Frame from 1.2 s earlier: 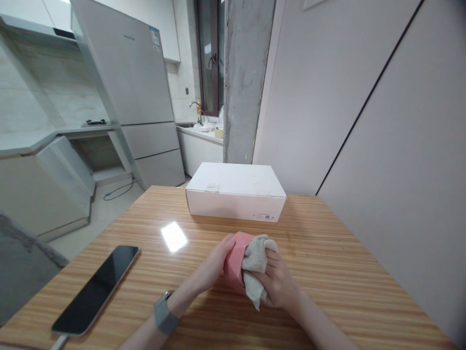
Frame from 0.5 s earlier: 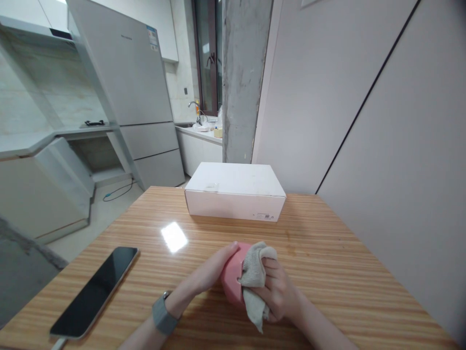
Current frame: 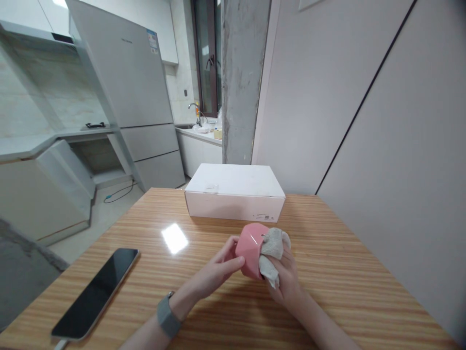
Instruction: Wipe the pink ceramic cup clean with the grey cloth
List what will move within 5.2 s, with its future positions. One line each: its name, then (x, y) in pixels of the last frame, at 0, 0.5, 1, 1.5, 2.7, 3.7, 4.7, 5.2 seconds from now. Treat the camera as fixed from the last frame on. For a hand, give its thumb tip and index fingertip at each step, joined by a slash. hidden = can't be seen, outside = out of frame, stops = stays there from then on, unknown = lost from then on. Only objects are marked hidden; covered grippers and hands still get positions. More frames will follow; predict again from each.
pink ceramic cup: (250, 249) (238, 263) (243, 261) (247, 248) (234, 269) (256, 294) (248, 263) (240, 243)
grey cloth: (272, 254) (257, 271) (264, 265) (267, 253) (254, 279) (246, 244) (257, 232) (261, 232)
left hand: (243, 255)/(250, 244) (236, 242)/(247, 239) (234, 238)/(248, 247) (242, 248)/(250, 237) (235, 238)/(243, 253) (246, 254)/(253, 262) (233, 237)/(253, 248) (235, 241)/(240, 229)
right hand: (265, 276)/(255, 258) (255, 293)/(242, 275) (259, 288)/(247, 274) (260, 275)/(249, 261) (253, 303)/(238, 282) (259, 241)/(245, 256) (264, 237)/(254, 233) (265, 238)/(257, 231)

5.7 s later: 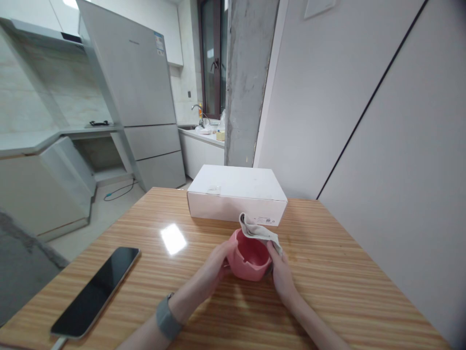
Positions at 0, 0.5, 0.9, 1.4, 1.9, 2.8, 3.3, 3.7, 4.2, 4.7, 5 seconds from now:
pink ceramic cup: (250, 256) (242, 247) (250, 252) (257, 265) (241, 245) (241, 246) (249, 252) (233, 242) (228, 242) (238, 239) (241, 243)
grey cloth: (261, 234) (261, 235) (262, 231) (263, 232) (260, 234) (256, 236) (261, 233) (262, 240) (249, 247) (268, 238) (263, 239)
left hand: (240, 244)/(247, 241) (231, 236)/(239, 234) (248, 258)/(245, 238) (242, 251)/(251, 254) (239, 246)/(237, 230) (237, 242)/(244, 228) (239, 243)/(248, 241) (230, 235)/(230, 219) (238, 243)/(230, 231) (224, 231)/(236, 233) (227, 233)/(238, 233)
right hand: (267, 239)/(258, 234) (267, 239)/(259, 229) (268, 241)/(261, 229) (275, 233)/(262, 231) (268, 241)/(258, 231) (262, 249)/(260, 230) (270, 240)/(260, 229) (272, 247)/(264, 230) (248, 264)/(255, 224) (275, 232)/(263, 229) (269, 235)/(250, 234)

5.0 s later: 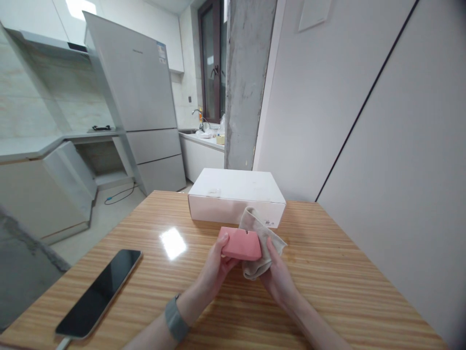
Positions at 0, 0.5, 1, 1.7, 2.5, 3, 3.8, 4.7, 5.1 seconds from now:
pink ceramic cup: (240, 244) (237, 242) (246, 250) (245, 241) (242, 246) (247, 248) (249, 247) (244, 246) (248, 251)
grey cloth: (262, 240) (261, 244) (265, 241) (269, 243) (265, 245) (268, 244) (271, 243) stops
left hand: (227, 235)/(238, 234) (219, 232)/(229, 234) (232, 237)/(240, 240) (228, 234)/(236, 230) (229, 236)/(230, 227) (236, 241)/(236, 227) (236, 240)/(229, 225) (232, 237)/(231, 226) (237, 248)/(240, 233)
right hand: (267, 236)/(249, 235) (267, 239)/(252, 237) (272, 235)/(256, 236) (276, 234)/(260, 234) (271, 236)/(258, 234) (275, 233)/(259, 235) (275, 232)/(261, 232) (274, 235)/(261, 233) (278, 233)/(261, 232)

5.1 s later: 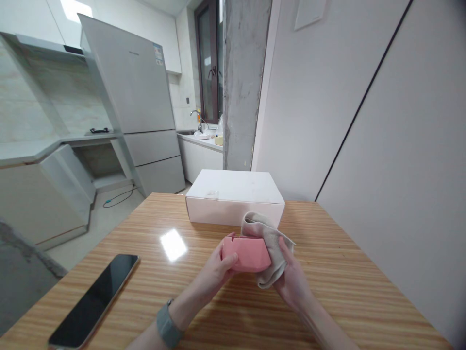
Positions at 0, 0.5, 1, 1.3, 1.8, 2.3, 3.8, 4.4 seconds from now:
pink ceramic cup: (247, 254) (237, 249) (251, 248) (244, 253) (247, 249) (245, 251) (239, 249) (249, 252)
grey cloth: (272, 247) (262, 250) (273, 243) (269, 248) (270, 248) (270, 248) (266, 251) (272, 248)
left hand: (235, 251)/(239, 235) (236, 248)/(226, 230) (231, 240)/(231, 228) (231, 242)/(239, 236) (229, 238)/(232, 232) (235, 245)/(238, 234) (232, 240)/(227, 229) (237, 249)/(236, 234)
right hand: (277, 234)/(260, 234) (269, 241)/(253, 235) (282, 234)/(265, 232) (275, 236)/(256, 234) unknown

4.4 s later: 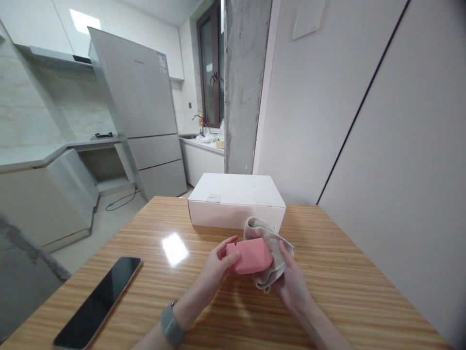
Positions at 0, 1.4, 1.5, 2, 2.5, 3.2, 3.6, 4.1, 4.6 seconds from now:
pink ceramic cup: (250, 256) (244, 257) (247, 269) (245, 275) (234, 251) (238, 252) (238, 248) (244, 252) (244, 252)
grey cloth: (272, 252) (269, 250) (271, 251) (264, 252) (261, 253) (261, 256) (261, 256) (266, 256) (266, 257)
left hand: (239, 252)/(237, 237) (241, 256)/(232, 236) (246, 267)/(240, 241) (233, 245)/(255, 257) (219, 233)/(243, 243) (230, 242)/(234, 237) (240, 250)/(224, 228) (245, 262)/(230, 228) (250, 275)/(238, 232)
right hand: (278, 239)/(262, 236) (272, 249)/(263, 241) (273, 248)/(263, 243) (269, 250)/(257, 245) (266, 248)/(252, 243) (266, 244)/(251, 245) (265, 244)/(250, 243) (267, 243)/(253, 242) (267, 241)/(252, 240)

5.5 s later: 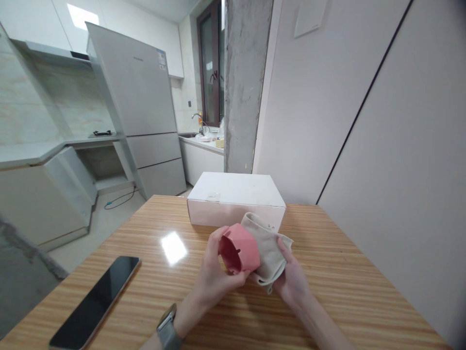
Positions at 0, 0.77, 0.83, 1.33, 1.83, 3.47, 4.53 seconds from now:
pink ceramic cup: (239, 250) (250, 259) (249, 259) (246, 256) (242, 249) (305, 261) (317, 261)
grey cloth: (267, 250) (270, 255) (269, 255) (267, 257) (264, 255) (355, 348) (359, 336)
left hand: (245, 269)/(230, 229) (254, 277)/(240, 232) (254, 279)/(238, 231) (254, 275)/(229, 228) (249, 264)/(226, 228) (320, 288)/(290, 227) (330, 289)/(319, 250)
right hand: (274, 237)/(263, 235) (266, 242)/(252, 243) (267, 241)/(252, 242) (265, 241)/(249, 240) (266, 243)/(250, 241) (347, 303)/(342, 280) (356, 279)/(351, 265)

